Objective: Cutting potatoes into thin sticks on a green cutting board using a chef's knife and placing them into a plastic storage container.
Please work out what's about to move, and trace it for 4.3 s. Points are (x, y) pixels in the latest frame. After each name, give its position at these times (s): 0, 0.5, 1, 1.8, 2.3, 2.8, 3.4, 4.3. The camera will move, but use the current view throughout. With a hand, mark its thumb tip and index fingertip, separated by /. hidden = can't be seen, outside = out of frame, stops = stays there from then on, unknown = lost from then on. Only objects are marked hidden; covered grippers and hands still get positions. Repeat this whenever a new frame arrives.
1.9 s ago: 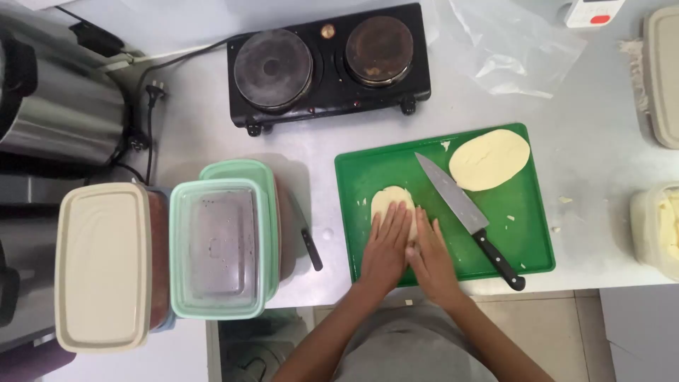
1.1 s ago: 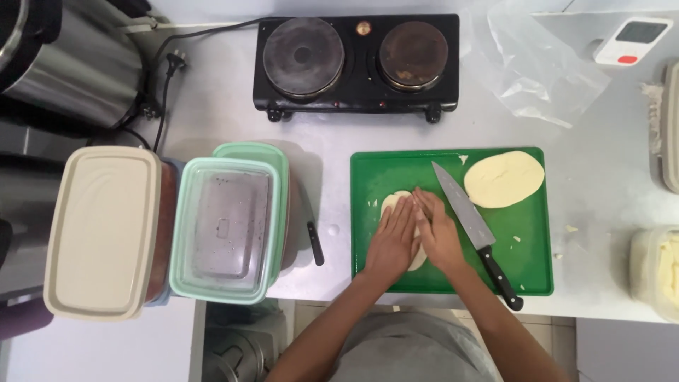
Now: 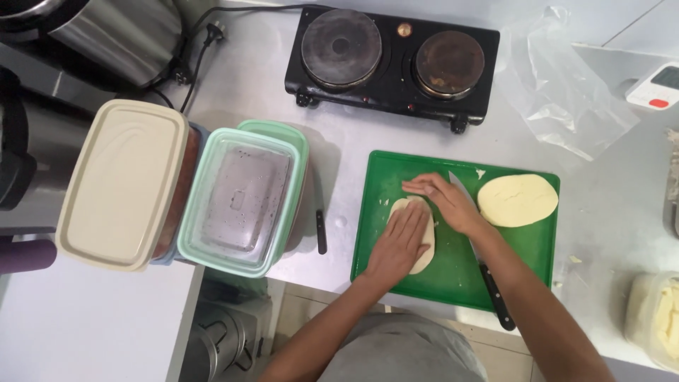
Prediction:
large chef's knife with black handle: (477, 253) (477, 253) (477, 253) (477, 253) (477, 253) (485, 240) (445, 268) (447, 261)
left hand: (428, 246)/(423, 212) (400, 226)/(402, 199) (424, 221)/(425, 197) (417, 219)/(422, 193) (398, 265)/(415, 227) (419, 272)/(421, 221) (412, 212)/(428, 190) (417, 209)/(437, 196)
right hand: (425, 186)/(414, 183) (420, 231)/(431, 193) (408, 266)/(442, 230) (408, 264)/(442, 226) (404, 265)/(433, 225) (473, 287)/(493, 263) (426, 316)/(446, 299) (428, 297)/(439, 315)

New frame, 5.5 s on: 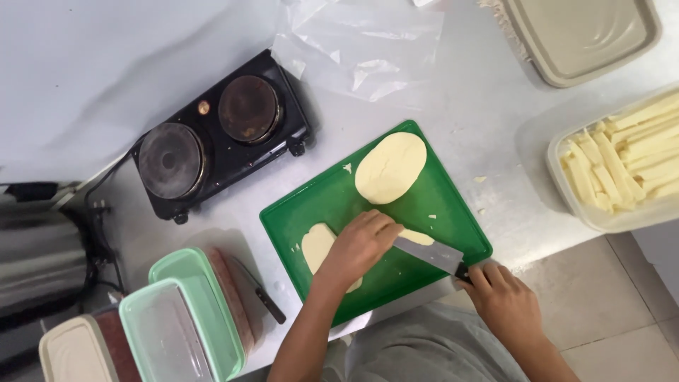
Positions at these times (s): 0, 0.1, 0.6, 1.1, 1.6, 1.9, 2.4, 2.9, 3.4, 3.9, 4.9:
large chef's knife with black handle: (440, 258) (437, 257) (427, 271) (382, 281) (376, 265) (382, 259) (414, 244) (398, 268) (388, 269) stops
pale yellow oval slab: (327, 255) (327, 255) (327, 255) (327, 255) (326, 273) (323, 278) (326, 300) (334, 280) (337, 280) (342, 278) (344, 280)
thin pale yellow stick: (412, 236) (414, 238) (419, 215) (421, 227) stops
left hand: (390, 243)/(399, 228) (398, 248)/(406, 233) (400, 224)/(401, 207) (298, 247)/(300, 224) (322, 247)/(304, 230) (319, 263)/(311, 247) (330, 314)/(314, 300) (293, 280)/(283, 270) (304, 293)/(301, 266) (308, 290)/(305, 264) (349, 286)/(334, 269)
right hand: (461, 282)/(477, 273) (459, 282)/(476, 277) (456, 297)/(469, 286) (400, 316)/(414, 305) (372, 309)/(374, 308) (378, 310)/(379, 304) (427, 292)/(425, 287) (430, 290)/(440, 278) (418, 288)/(434, 278) (409, 288)/(425, 276) (413, 280)/(430, 271)

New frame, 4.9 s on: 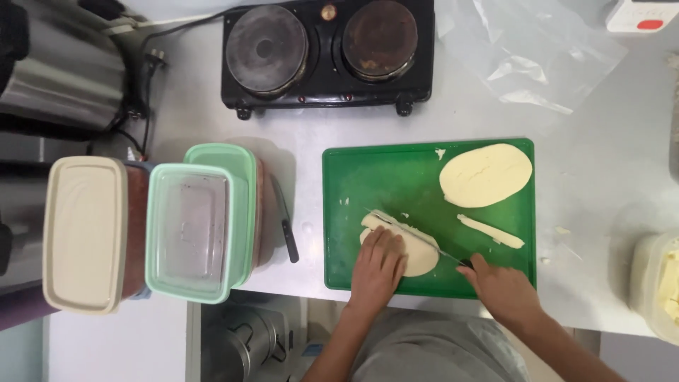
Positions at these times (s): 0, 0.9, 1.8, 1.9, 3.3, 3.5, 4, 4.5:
large chef's knife with black handle: (437, 250) (516, 267) (514, 279) (513, 283) (432, 256) (433, 257) (427, 244) (467, 253)
thin tapered pale yellow stick: (405, 226) (483, 237) (487, 204) (500, 213) (489, 210) stops
left hand: (405, 256)/(399, 235) (507, 259)/(508, 245) (505, 219)/(505, 200) (522, 227)/(518, 210) (355, 233)/(364, 213) (356, 235)/(365, 214) (394, 250)/(389, 233) (395, 236)/(392, 221)
right hand: (460, 273)/(480, 271) (531, 292)/(555, 294) (534, 308)/(558, 309) (532, 311)/(554, 309) (451, 283)/(476, 282) (449, 281)/(471, 279) (450, 272)/(471, 270) (489, 282)/(510, 279)

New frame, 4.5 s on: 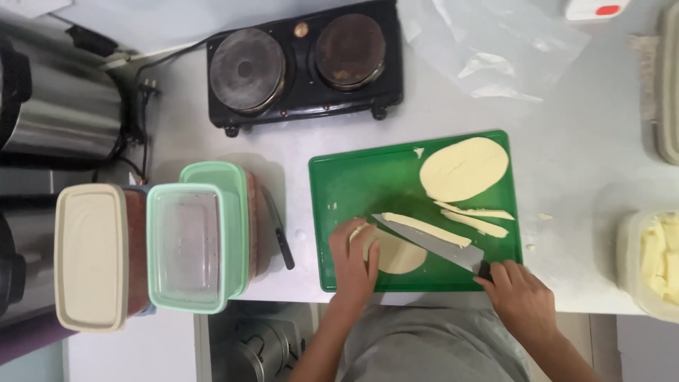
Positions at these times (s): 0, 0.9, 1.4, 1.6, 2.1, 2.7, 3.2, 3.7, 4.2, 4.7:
large chef's knife with black handle: (454, 253) (502, 264) (506, 265) (502, 265) (499, 259) (493, 266) (417, 258) (415, 261) (419, 259) (416, 252)
pale yellow oval slab: (390, 250) (395, 243) (395, 243) (395, 243) (395, 243) (395, 243) (378, 242) (373, 243) (373, 244) (381, 248)
long pale yellow stick: (426, 228) (478, 240) (469, 240) (469, 243) (466, 236) (455, 226) stops
left hand: (377, 240)/(371, 225) (445, 248)/(465, 233) (453, 239)/(454, 227) (477, 257)/(476, 229) (479, 243)/(479, 235) (396, 198)/(377, 186) (334, 237)/(344, 217) (336, 237)/(347, 217) (337, 237)/(348, 219) (387, 260)/(380, 240)
right hand: (477, 280)/(497, 275) (522, 289)/(547, 291) (526, 290)/(552, 293) (524, 290)/(550, 292) (522, 283)/(543, 279) (517, 294)/(537, 286) (437, 285)/(456, 281) (434, 287)/(453, 283) (437, 281)/(457, 277) (431, 274)/(454, 272)

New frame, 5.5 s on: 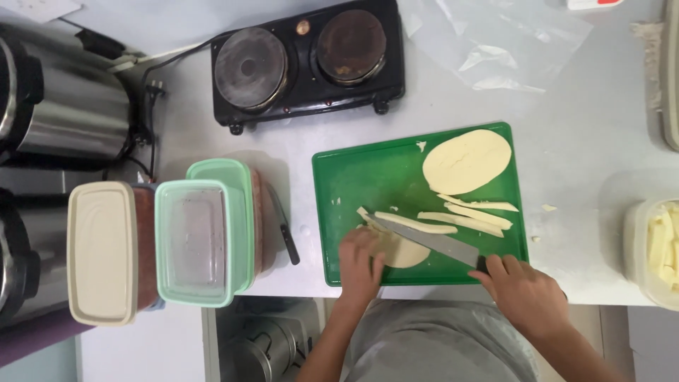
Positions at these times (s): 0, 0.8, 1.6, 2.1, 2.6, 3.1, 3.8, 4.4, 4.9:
large chef's knife with black handle: (454, 249) (522, 266) (518, 280) (436, 267) (425, 262) (425, 262) (429, 254) (430, 245) (433, 241)
pale yellow oval slab: (396, 247) (392, 234) (392, 234) (392, 234) (381, 240) (382, 244) (389, 240) stops
long curved pale yellow stick: (416, 225) (472, 240) (470, 228) stops
uneven pale yellow stick: hidden hidden hidden (396, 236) (396, 236) (396, 236) (396, 233) (397, 223) (398, 221)
left hand: (387, 253)/(379, 237) (481, 246)/(478, 233) (459, 218)/(446, 195) (340, 217)/(338, 208) (344, 239)/(354, 220) (343, 241)/(353, 221) (357, 210)/(362, 206) (361, 205)/(365, 201) (364, 203)/(371, 198)
right hand: (472, 276)/(502, 276) (543, 291)/(574, 286) (546, 305)/(567, 297) (462, 299)/(478, 291) (448, 292)/(469, 288) (446, 286)/(468, 283) (451, 279)/(471, 271) (451, 270)/(470, 264) (455, 261)/(471, 252)

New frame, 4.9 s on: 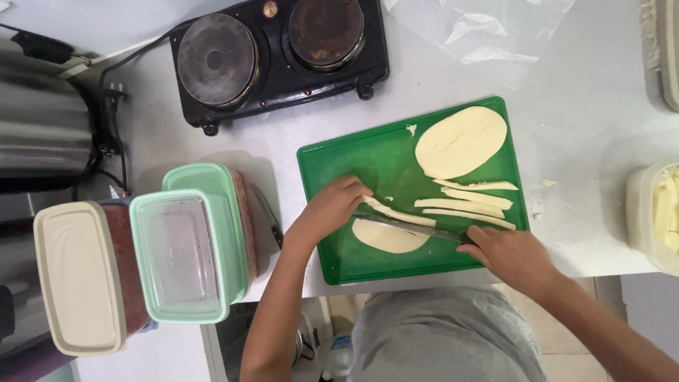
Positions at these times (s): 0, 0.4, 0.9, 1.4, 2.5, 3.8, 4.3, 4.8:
large chef's knife with black handle: (437, 232) (441, 232) (477, 231) (420, 190) (518, 231) (425, 245) (430, 247) (428, 236)
uneven pale yellow stick: (398, 214) (401, 214) (410, 214) (412, 227) (472, 195) (471, 216) stops
left hand: (363, 200)/(369, 194) (366, 204)/(373, 197) (388, 219)/(391, 203) (416, 240)/(419, 228) (464, 195)/(467, 187) (347, 246)/(354, 226) (352, 247)/(358, 228) (391, 215)/(392, 212)
right hand: (462, 251)/(477, 240) (468, 252)/(488, 244) (497, 263)/(512, 243) (430, 229)/(438, 215) (531, 271)/(547, 267) (451, 269)/(469, 260) (450, 265)/(472, 259) (449, 256)/(470, 248)

